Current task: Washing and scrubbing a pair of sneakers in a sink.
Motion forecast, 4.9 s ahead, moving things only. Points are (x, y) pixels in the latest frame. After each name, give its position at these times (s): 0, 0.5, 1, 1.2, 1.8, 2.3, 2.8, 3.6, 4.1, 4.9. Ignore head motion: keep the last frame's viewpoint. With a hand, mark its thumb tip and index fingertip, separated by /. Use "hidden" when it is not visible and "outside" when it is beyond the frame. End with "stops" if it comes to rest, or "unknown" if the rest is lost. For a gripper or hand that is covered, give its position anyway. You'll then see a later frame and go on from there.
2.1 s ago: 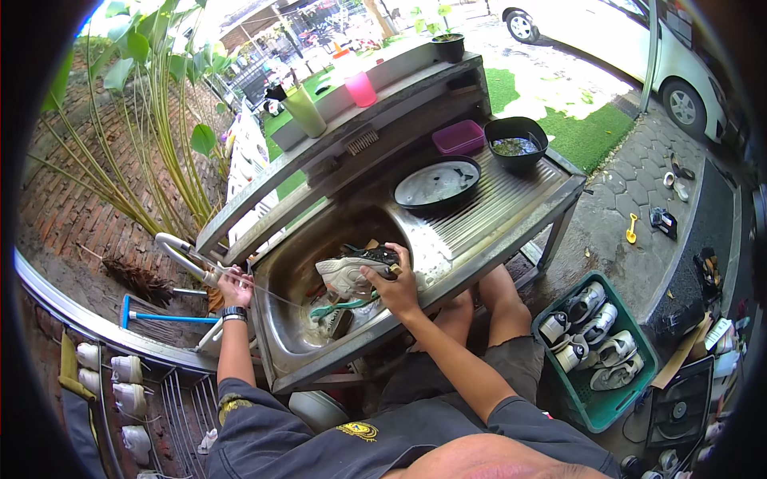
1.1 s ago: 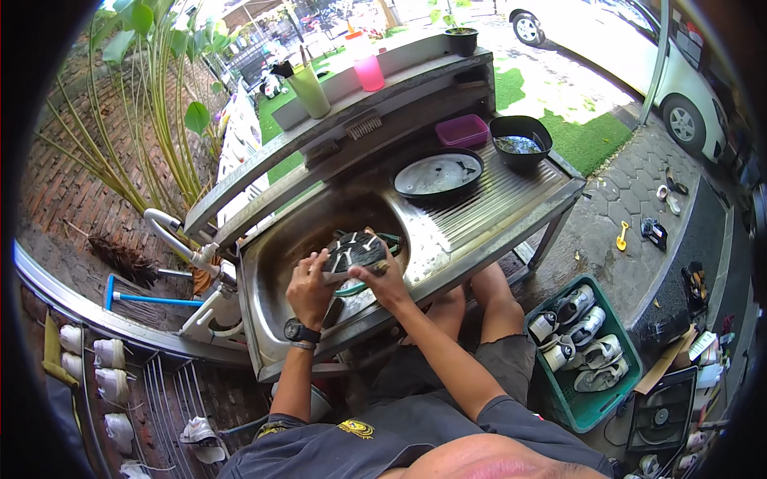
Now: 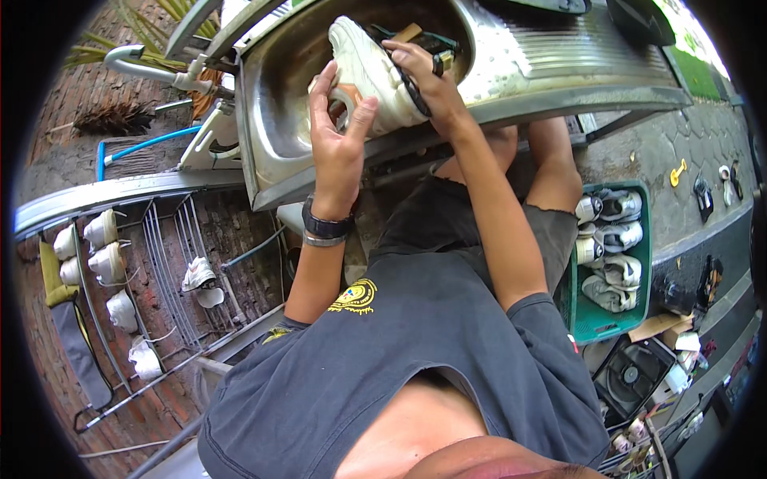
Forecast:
white sneaker with black sole: (374, 78) (380, 85) (383, 88) (381, 90) (372, 82) (366, 91) (370, 97) (370, 101) (366, 98) (360, 106)
small black-handled brush: (439, 63) (452, 62) (453, 67) (454, 69) (458, 98) (472, 100) (475, 95) (461, 94) (453, 90) (455, 83)
left hand: (369, 98)/(335, 65) (406, 130)/(371, 79) (412, 134)/(386, 85) (417, 136)/(386, 88) (419, 132)/(360, 116) (379, 141)/(346, 112) (373, 139)/(347, 113) (331, 109)/(367, 99) (325, 105)/(366, 94) (368, 125)/(345, 87)

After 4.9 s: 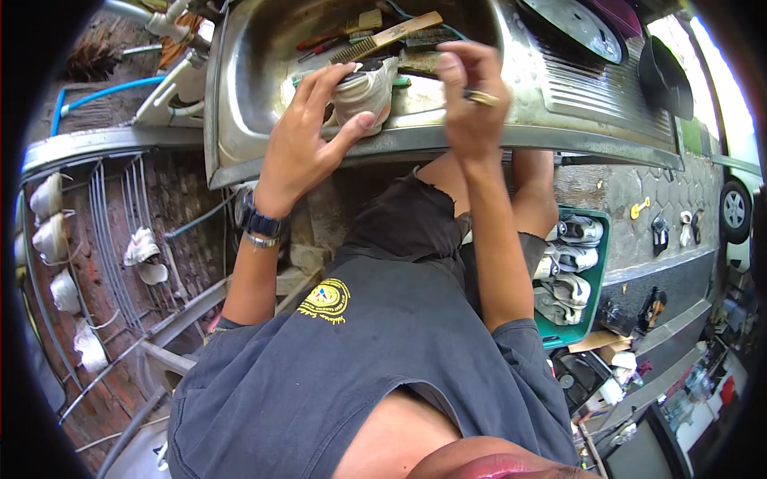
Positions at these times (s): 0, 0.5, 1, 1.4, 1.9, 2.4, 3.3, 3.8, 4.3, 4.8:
white sneaker with black sole: (366, 93) (362, 93) (359, 96) (365, 93) (367, 95) (364, 91) (384, 131) (349, 134) stops
small black-handled brush: (479, 97) (596, 4) (437, 57) (406, 88) (397, 89) (520, 17) (448, 53) (404, 81) (386, 95) (370, 108)
left hand: (368, 117)/(352, 67) (397, 109)/(348, 65) (386, 109)/(344, 71) (385, 115)/(356, 72) (382, 122)/(360, 75) (383, 133)/(349, 95) (348, 206)/(350, 113) (354, 171)/(317, 110) (354, 174)/(320, 119) (357, 167)/(321, 112)
right hand: (442, 57)/(445, 51) (601, 13)/(603, 6) (430, 59)/(431, 48) (398, 72)/(421, 70) (392, 62)/(415, 65) (522, 6)/(521, 9) (436, 21)/(447, 37) (375, 59)/(394, 76) (367, 64)/(387, 79) (373, 82)/(386, 91)

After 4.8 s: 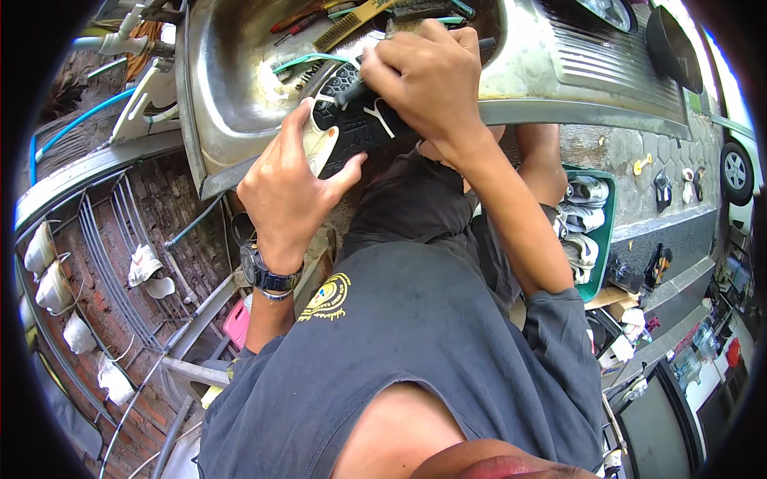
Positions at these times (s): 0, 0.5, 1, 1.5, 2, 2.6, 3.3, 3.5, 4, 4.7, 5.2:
white sneaker with black sole: (350, 117) (305, 103) (307, 111) (305, 112) (306, 112) (296, 112) (293, 116) (293, 119) (292, 114) (335, 32) (328, 30)
small black-handled brush: (366, 87) outside (357, 69) (368, 84) (363, 99) (368, 57) (350, 110) (348, 111) (347, 66) (375, 79) (379, 55)
faucet handle: (165, 38) (165, 38) (165, 38) (165, 38) (165, 38) (165, 38) (165, 38) (165, 38) (165, 38) (165, 38) (165, 18)
left hand: (358, 154)/(311, 100) (288, 149)/(260, 92) (296, 154)/(263, 100) (291, 157)/(260, 101) (291, 157)/(263, 98) (280, 161)/(250, 101) (298, 107)/(283, 75) (299, 110)/(284, 80) (314, 129)/(286, 73) outside (204, 18)/(187, 1)
right hand: (366, 59)/(381, 67) outside (350, 65)/(369, 70) (371, 78)/(392, 78) (374, 93)/(386, 90) (375, 50)/(394, 58) (340, 81)/(370, 78) (337, 91)/(365, 88) (355, 32)/(372, 38) (326, 30)/(340, 16) (321, 35)/(336, 19)

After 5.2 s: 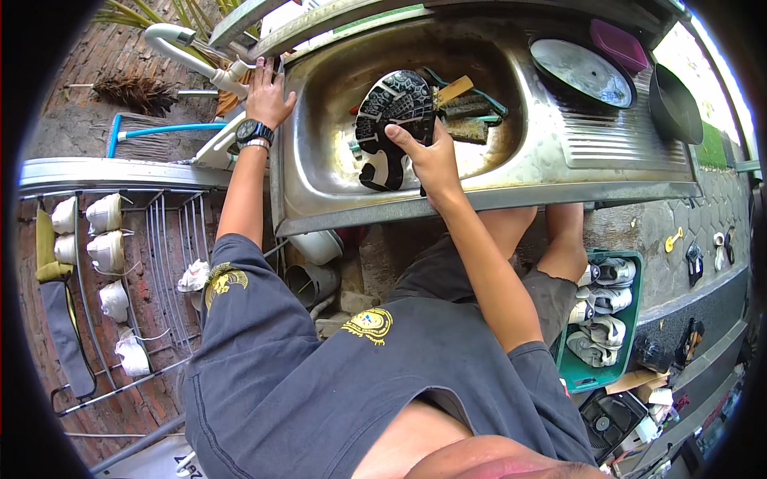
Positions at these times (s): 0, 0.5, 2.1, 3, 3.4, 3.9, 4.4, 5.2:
white sneaker with black sole: (393, 126) (373, 131) (298, 98) (338, 125) (350, 118) (349, 118) (341, 124) (353, 151)
small black-handled brush: (429, 150) (426, 127) (423, 130) (415, 131) (426, 133) (425, 131) (424, 135) (478, 122)
faucet handle: (264, 79) (262, 95) (262, 95) (262, 95) (259, 87) (255, 80) (257, 84) (265, 100)
left hand: (293, 88)/(280, 68) (382, 152)/(368, 120) (297, 98)/(287, 87) (270, 111)/(313, 78) (236, 85)/(260, 73) (256, 63)/(269, 60) (272, 78)/(294, 65) (276, 164)/(271, 112)
right hand: (388, 130)/(399, 117) (397, 122)/(408, 117) (398, 133)/(402, 129) (383, 136)/(379, 136) (393, 133)/(386, 132) (396, 140)/(387, 136) (393, 140)/(388, 139) (446, 128)/(440, 118)

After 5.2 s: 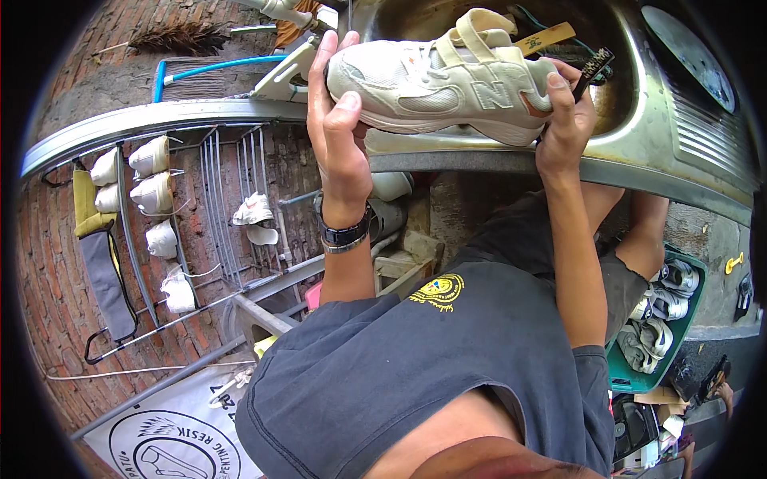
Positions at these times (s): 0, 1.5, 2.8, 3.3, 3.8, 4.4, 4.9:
white sneaker with black sole: (441, 84) (441, 66) (532, 110) (531, 114) (524, 112) stops
small black-handled brush: (587, 77) (557, 53) hidden (669, 102) (588, 126) (629, 70) (664, 63)
left hand: (342, 93)/(334, 34) (352, 117)/(338, 45) (566, 151)/(572, 96) (567, 151)/(564, 104) (566, 155)/(567, 115) (565, 150)/(564, 111) (534, 152)/(552, 110)
right hand: (551, 75)/(542, 61) (539, 60)/(510, 69) unknown

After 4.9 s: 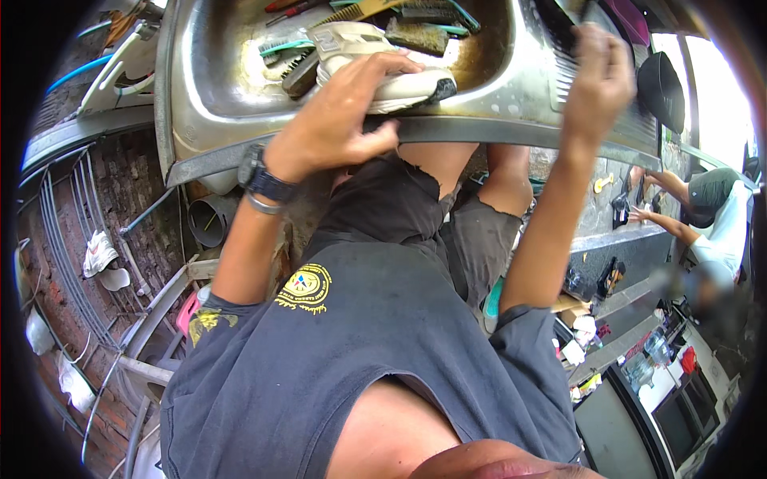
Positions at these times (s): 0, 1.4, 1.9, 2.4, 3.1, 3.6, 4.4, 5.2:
white sneaker with black sole: (378, 72) (399, 71) (396, 71) (391, 72) (365, 68) (326, 69) stops
small black-handled brush: (563, 26) (479, 84) (501, 73) (490, 80) (620, 34) (428, 70) (339, 138) (362, 32)
left hand: (390, 115)/(415, 67) (434, 102)/(460, 60) (429, 107)/(457, 66) (430, 104)/(463, 62) (345, 141)/(350, 96) (337, 135)/(343, 97) (328, 140)/(337, 107) (300, 122)/(294, 26)
right hand: (592, 27)/(577, 24) (498, 49)/(512, 78) (511, 49)/(526, 80) (506, 46)/(523, 77) (621, 35)/(627, 38) (437, 58)/(458, 69) (366, 83)/(387, 106) (328, 68)/(352, 35)

